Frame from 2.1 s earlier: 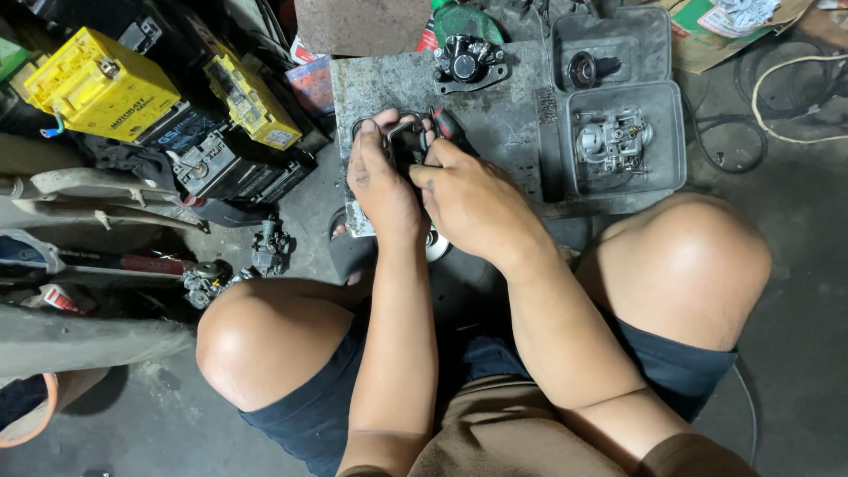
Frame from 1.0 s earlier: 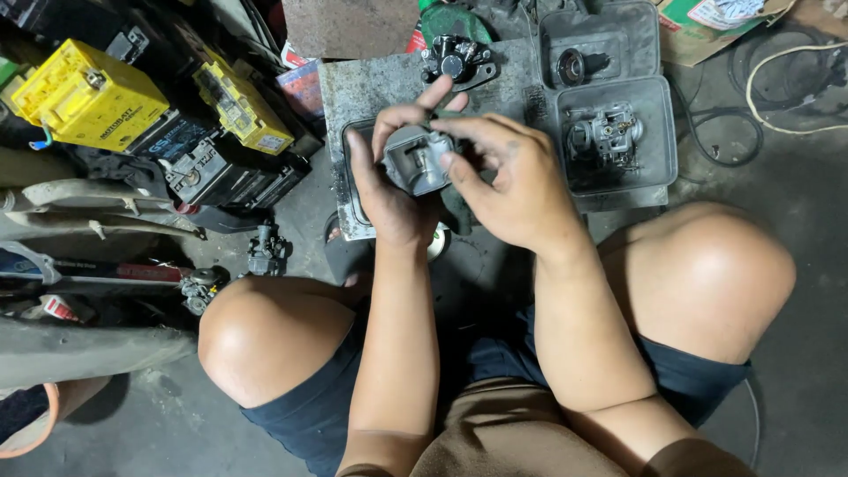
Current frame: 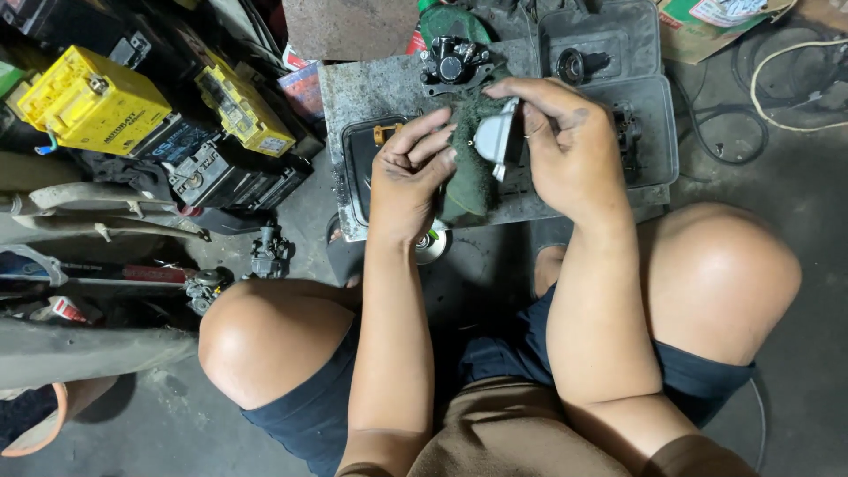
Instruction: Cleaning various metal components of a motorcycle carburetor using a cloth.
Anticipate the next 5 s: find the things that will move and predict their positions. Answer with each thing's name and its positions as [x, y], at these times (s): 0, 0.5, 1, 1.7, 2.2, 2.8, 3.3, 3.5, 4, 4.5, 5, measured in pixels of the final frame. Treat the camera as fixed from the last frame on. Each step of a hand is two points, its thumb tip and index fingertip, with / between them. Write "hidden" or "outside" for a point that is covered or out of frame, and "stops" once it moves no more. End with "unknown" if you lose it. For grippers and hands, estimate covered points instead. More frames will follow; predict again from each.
silver carburetor float bowl: [498, 138] [479, 150] [454, 128] [470, 134] [460, 142] [453, 163] [456, 177] [459, 171] [476, 184] [490, 151] [493, 150]
dark green cloth: [466, 156] [468, 162] [457, 164] [468, 148] [455, 144] [419, 152] [412, 160] [404, 148] [446, 136] [452, 134] [462, 124]
left hand: [454, 161]/[442, 115] [428, 138]/[458, 132] [409, 108]/[416, 116] [445, 142]/[457, 116] [434, 132]/[436, 133] [379, 116]/[403, 149] [361, 116]/[390, 117] [376, 129]/[382, 111] [434, 135]/[428, 112] [446, 186]/[440, 107] [446, 181]/[465, 131]
right hand: [525, 111]/[496, 89] [504, 128]/[472, 94] [431, 162]/[454, 81] [476, 113]/[480, 154] [470, 127]/[464, 146] [423, 174]/[436, 149] [457, 132]/[424, 161] [464, 124]/[435, 142] [463, 122]/[458, 142] [522, 93]/[487, 117] [526, 86]/[492, 111]

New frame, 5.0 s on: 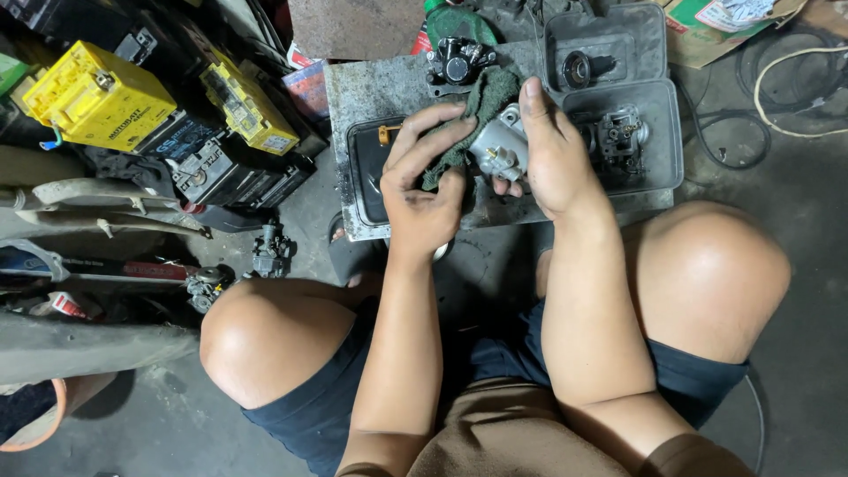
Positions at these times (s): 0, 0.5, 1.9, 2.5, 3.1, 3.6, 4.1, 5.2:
silver carburetor float bowl: [501, 148] [500, 155] [494, 164] [494, 164] [487, 172] [485, 183] [477, 159] [484, 146]
dark green cloth: [470, 122] [477, 124] [464, 127] [465, 124] [472, 128] [460, 139] [452, 127] [463, 108]
left hand: [453, 179]/[474, 129] [453, 178]/[471, 152] [456, 166]/[472, 162] [449, 162]/[477, 150] [445, 160]/[476, 135] [445, 169]/[472, 165] [429, 163]/[455, 144] [444, 176]/[455, 118]
right hand: [535, 85]/[500, 109] [527, 92]/[501, 118] [499, 130]/[486, 140] [517, 114]/[505, 163] [499, 125]/[501, 195] [503, 113]/[494, 200] [475, 163]/[480, 182] [469, 210]/[490, 115]

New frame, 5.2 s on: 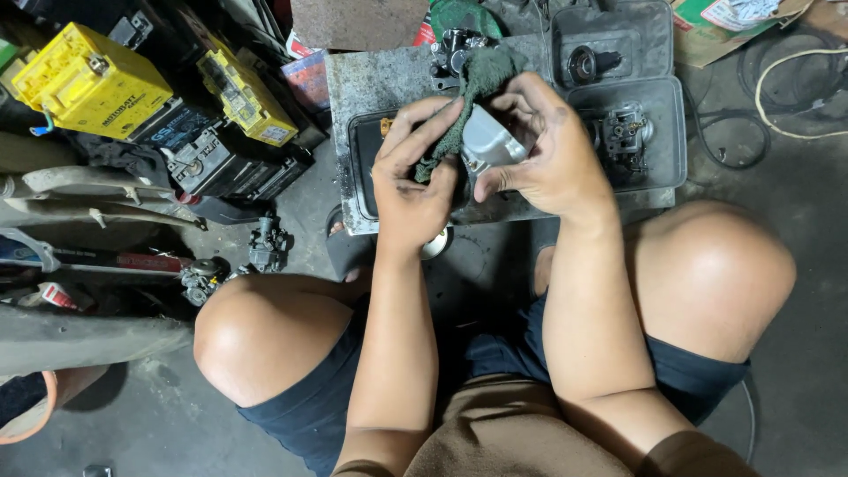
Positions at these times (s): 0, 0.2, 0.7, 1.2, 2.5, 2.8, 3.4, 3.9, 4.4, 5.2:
silver carburetor float bowl: [490, 139] [510, 120] [537, 98] [484, 128] [408, 124] [406, 127] [434, 108] [439, 119] [442, 130] [471, 171]
dark green cloth: [470, 99] [473, 97] [480, 127] [469, 205] [492, 127] [472, 146] [486, 130] [491, 138] [495, 143] [516, 181]
left hand: [449, 168]/[463, 109] [466, 170]/[479, 111] [464, 192]/[495, 142] [480, 153]/[470, 113] [349, 131]/[437, 117] [358, 132]/[420, 85] [451, 124]/[433, 106] [477, 137]/[426, 103] [485, 161]/[424, 96] [503, 213]/[473, 97]
right hand: [473, 205]/[497, 108] [473, 183]/[514, 57] [557, 129]/[526, 45] [487, 181]/[478, 65] [490, 114]/[513, 75] [447, 149]/[469, 116] [471, 132]/[495, 101] [471, 127]/[488, 99] [476, 129]/[491, 112] [485, 145]/[471, 145]

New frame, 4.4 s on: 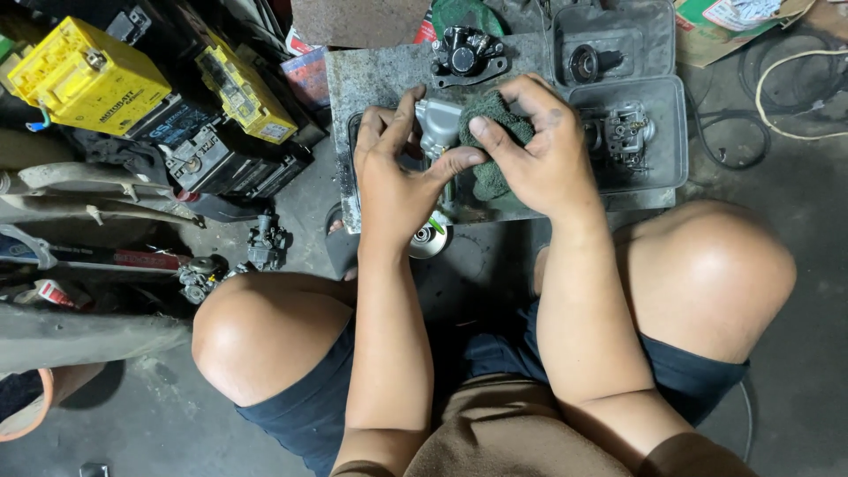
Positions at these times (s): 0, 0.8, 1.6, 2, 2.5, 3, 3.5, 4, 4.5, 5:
silver carburetor float bowl: [440, 126] [469, 168] [482, 129] [456, 136] [476, 146] [467, 124] [458, 120] [445, 116] [452, 118] [435, 117]
dark green cloth: [493, 139] [514, 178] [529, 144] [520, 153] [521, 133] [517, 125] [508, 130] [499, 129] [503, 126] [484, 135]
left hand: [483, 158]/[421, 91] [501, 210]/[471, 92] [497, 174]/[461, 113] [471, 173]/[433, 110] [472, 181]/[471, 117] [460, 177]/[439, 80] [422, 121]/[438, 90] [435, 123]/[428, 86] [432, 125]/[434, 90] [419, 121]/[429, 95]
right hand: [474, 125]/[489, 108] [483, 141]/[469, 141] [514, 118]/[473, 86] [501, 110]/[503, 79] [508, 122]/[509, 86] [505, 109]/[495, 93] [494, 115]/[481, 93] [478, 123]/[501, 92] [495, 105]/[515, 83] [463, 139]/[482, 111]

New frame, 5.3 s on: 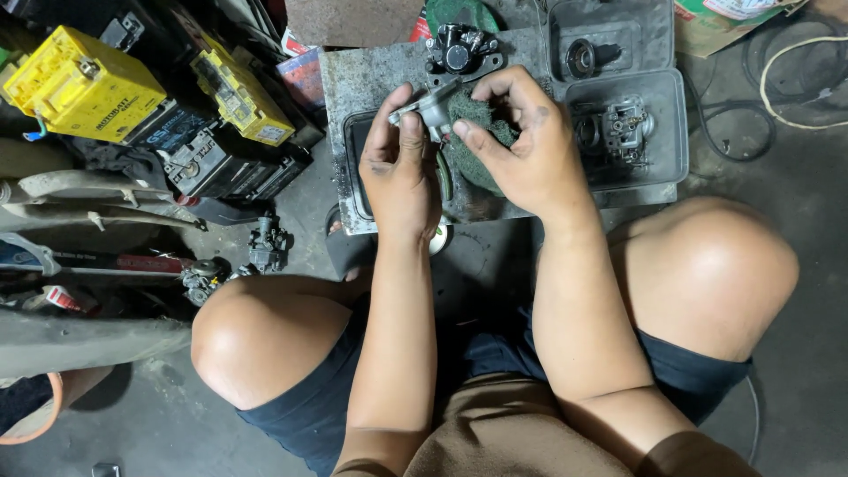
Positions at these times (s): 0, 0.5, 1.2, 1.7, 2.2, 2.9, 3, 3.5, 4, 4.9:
silver carburetor float bowl: [427, 109] [407, 105] [406, 104] [415, 100] [421, 101] [431, 97] [434, 95] [429, 96] [442, 91] [448, 95]
dark green cloth: [478, 136] [457, 125] [455, 141] [475, 141] [466, 147] [473, 138] [478, 137] [503, 135] [487, 140] [493, 148]
left hand: [412, 119]/[408, 91] [412, 118]/[394, 100] [410, 117]/[389, 111] [412, 109]/[394, 100] [417, 110]/[402, 104] [423, 117]/[416, 107] [417, 114]/[418, 100] [398, 118]/[429, 90] [422, 120]/[420, 88] [442, 120]/[421, 90]
right hand: [460, 133]/[477, 102] [443, 126]/[456, 95] [441, 132]/[433, 116] [460, 134]/[458, 110] [455, 133]/[447, 117] [467, 133]/[472, 101] [468, 131]/[475, 102] [495, 118]/[511, 88] [490, 122]/[489, 94] [491, 122]/[500, 100]

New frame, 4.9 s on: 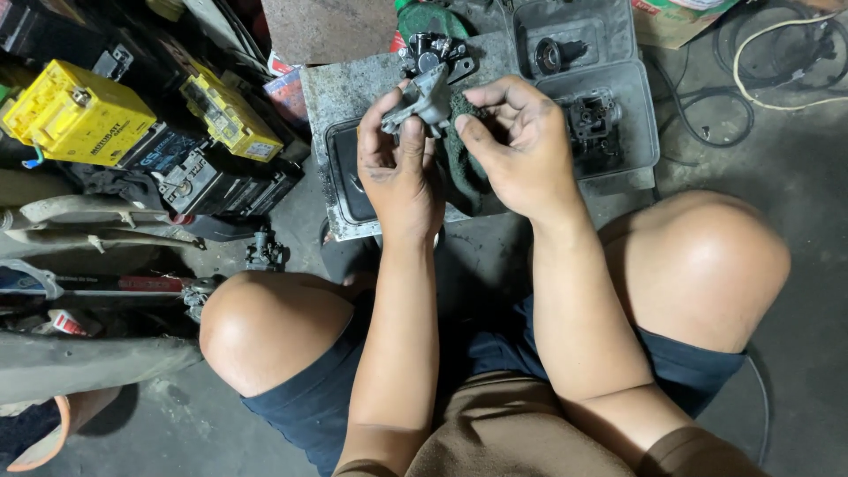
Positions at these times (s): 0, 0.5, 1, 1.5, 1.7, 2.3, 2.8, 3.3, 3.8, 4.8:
silver carburetor float bowl: [420, 102] [408, 103] [403, 100] [401, 96] [408, 94] [405, 98] [400, 103] [418, 106] [417, 108] [395, 99]
dark green cloth: [465, 150] [452, 138] [449, 139] [464, 142] [456, 137] [475, 142] [472, 172] [462, 186] stops
left hand: [416, 127]/[395, 99] [404, 120]/[392, 112] [401, 112]/[382, 111] [393, 119]/[379, 102] [397, 119]/[386, 102] [383, 120]/[393, 103] [373, 118]/[385, 109] [397, 125]/[396, 91] [393, 130]/[387, 97] [379, 128]/[390, 101]
right hand: [463, 126]/[469, 103] [443, 131]/[438, 103] [438, 132]/[427, 115] [462, 140]/[453, 115] [438, 135]/[433, 109] [477, 130]/[466, 109] [473, 150]/[492, 128] [429, 147]/[436, 151] [420, 142]/[428, 161] [421, 149]/[441, 132]

